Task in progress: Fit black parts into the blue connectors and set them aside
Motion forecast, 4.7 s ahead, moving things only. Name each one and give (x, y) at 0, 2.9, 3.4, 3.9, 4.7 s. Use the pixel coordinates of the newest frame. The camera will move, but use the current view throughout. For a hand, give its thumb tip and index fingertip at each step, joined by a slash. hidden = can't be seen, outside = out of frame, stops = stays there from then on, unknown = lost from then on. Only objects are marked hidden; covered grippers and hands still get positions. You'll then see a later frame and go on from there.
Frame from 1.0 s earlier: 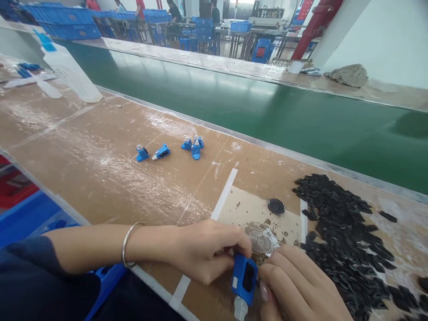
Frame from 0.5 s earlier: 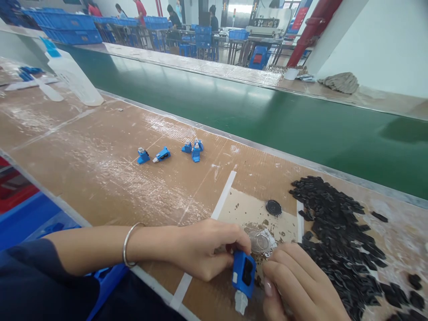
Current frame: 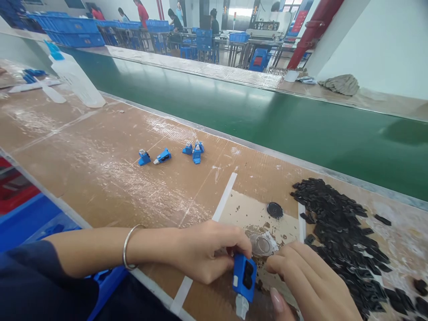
blue connector with white tip: (244, 279) (140, 149) stops
blue connector with white tip: (188, 149) (188, 149) (183, 152) (198, 166) (209, 213)
left hand: (230, 258)/(247, 266) (171, 155)/(177, 139) (179, 157)/(190, 146) (197, 171)/(205, 163) (219, 223)/(216, 213)
right hand: (271, 280)/(265, 277) (307, 228)/(298, 233) unknown

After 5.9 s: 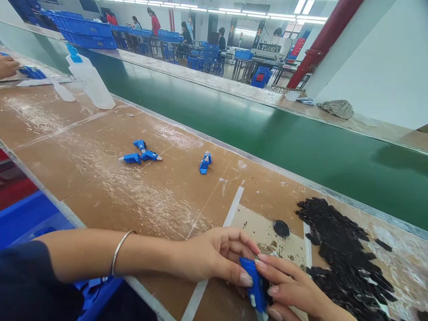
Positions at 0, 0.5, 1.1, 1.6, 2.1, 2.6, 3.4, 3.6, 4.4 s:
blue connector with white tip: (255, 285) (248, 270) (247, 274) (210, 201) (189, 173) (175, 155) stops
blue connector with white tip: (204, 167) (204, 167) (204, 167) (204, 167) (204, 167) (210, 167) (213, 182) (225, 189) (232, 229)
black plastic insert: hidden hidden hidden hidden hidden hidden (324, 235) (325, 248) (283, 266)
left hand: (253, 288)/(257, 257) (253, 266)/(247, 245) (247, 270)/(241, 249) (225, 186)/(220, 191) (183, 157)/(188, 152) (207, 172)/(206, 169) (216, 184)/(215, 183) (225, 195)/(226, 195) (233, 251)/(237, 231)

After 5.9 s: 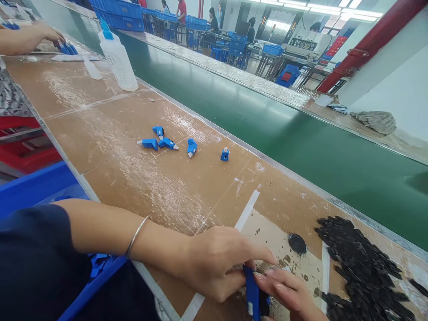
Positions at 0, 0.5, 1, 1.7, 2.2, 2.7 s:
blue connector with white tip: (254, 294) (247, 283) (241, 215) (190, 156) stops
blue connector with white tip: (225, 154) (225, 154) (225, 154) (224, 155) (235, 173) (249, 217)
left hand: (244, 270)/(275, 268) (237, 261)/(268, 244) (228, 203)/(244, 211) (223, 160)/(228, 147) (232, 177)/(244, 165) (247, 224)/(255, 212)

